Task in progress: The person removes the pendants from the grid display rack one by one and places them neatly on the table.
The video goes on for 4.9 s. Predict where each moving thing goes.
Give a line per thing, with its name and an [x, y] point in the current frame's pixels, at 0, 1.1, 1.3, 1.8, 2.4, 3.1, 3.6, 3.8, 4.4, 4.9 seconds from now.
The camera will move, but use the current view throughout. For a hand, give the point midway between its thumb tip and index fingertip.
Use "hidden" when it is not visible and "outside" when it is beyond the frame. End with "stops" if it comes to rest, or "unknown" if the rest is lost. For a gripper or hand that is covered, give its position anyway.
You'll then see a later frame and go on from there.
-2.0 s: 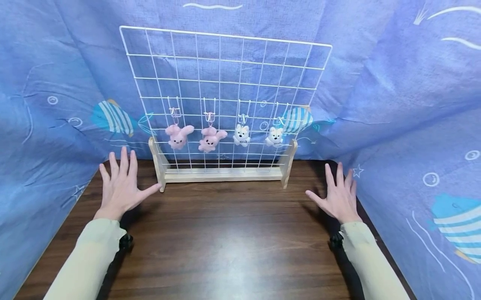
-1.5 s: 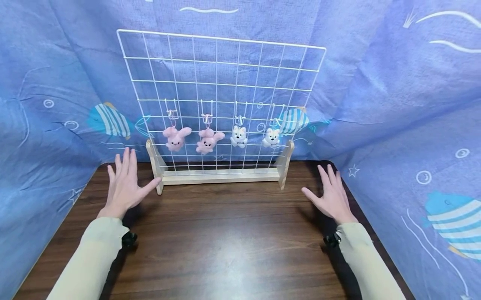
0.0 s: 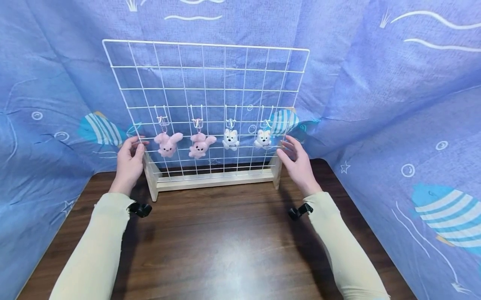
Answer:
white plush bear pendant: [263, 138] [263, 138] [263, 138] [260, 139] [258, 139] [256, 143] [258, 145] [258, 145] [262, 145] [262, 176]
right hand: [283, 142] [268, 134] [268, 135] [266, 134] [262, 129] [263, 131] [264, 131] [266, 132] [270, 133] [267, 163]

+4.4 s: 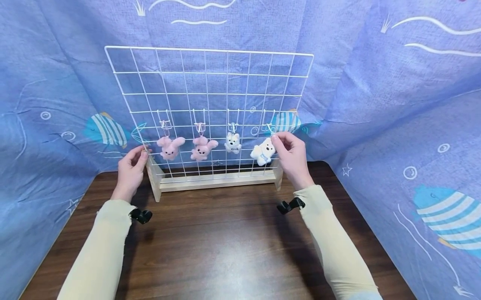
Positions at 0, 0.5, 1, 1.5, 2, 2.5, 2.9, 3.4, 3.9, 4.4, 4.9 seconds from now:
white plush bear pendant: [264, 152] [263, 182] [269, 206] [274, 217] stops
right hand: [272, 138] [269, 167] [267, 196] [270, 207] [268, 205] [264, 192] [254, 175] [244, 150] [238, 138] [234, 135] [232, 136]

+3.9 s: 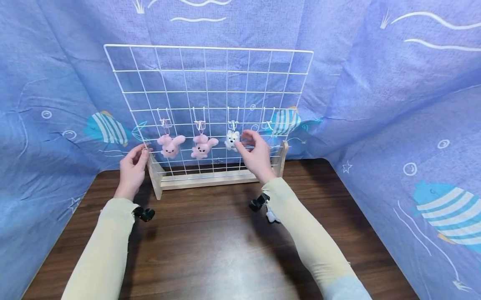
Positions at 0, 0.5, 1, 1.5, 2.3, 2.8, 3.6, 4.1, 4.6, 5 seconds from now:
white plush bear pendant: [232, 140] [230, 140] [230, 145] [230, 145] [234, 149] [236, 156] [242, 207] [242, 220] stops
right hand: [238, 136] [234, 133] [232, 134] [231, 133] [232, 134] [233, 140] [235, 195] [237, 210] [237, 208] [240, 190]

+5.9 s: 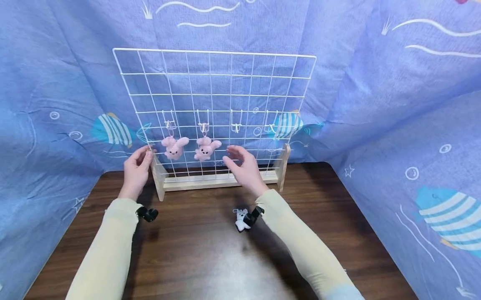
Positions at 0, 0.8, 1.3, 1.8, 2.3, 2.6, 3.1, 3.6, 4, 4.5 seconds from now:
pink plush bunny pendant: [206, 149] [202, 150] [199, 152] [200, 155] [203, 167] [204, 170] [206, 191] [209, 215] [209, 223] [208, 221]
right hand: [224, 152] [209, 141] [202, 138] [199, 140] [200, 146] [200, 147] [199, 170] [200, 199] [202, 208] [201, 206]

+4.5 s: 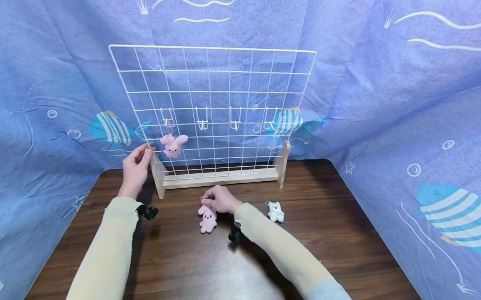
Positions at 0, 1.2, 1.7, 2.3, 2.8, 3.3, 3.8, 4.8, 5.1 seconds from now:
pink plush bunny pendant: [173, 146] [173, 146] [173, 146] [168, 147] [165, 150] [165, 157] [172, 159] [169, 180] [173, 203]
right hand: [201, 204] [199, 162] [181, 147] [170, 135] [165, 133] [162, 137] [163, 140] [161, 159] [161, 182]

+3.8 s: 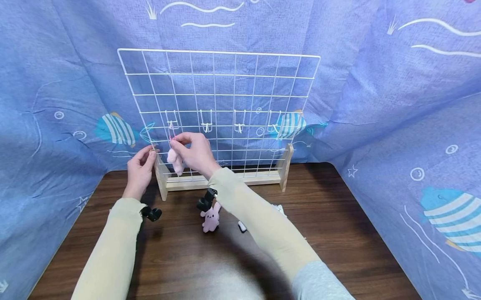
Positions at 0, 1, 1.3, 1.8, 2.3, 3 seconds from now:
pink plush bunny pendant: [176, 161] [173, 182] [177, 204] [176, 227] stops
right hand: [168, 142] [167, 161] [166, 183] [164, 206] [169, 205] [179, 204]

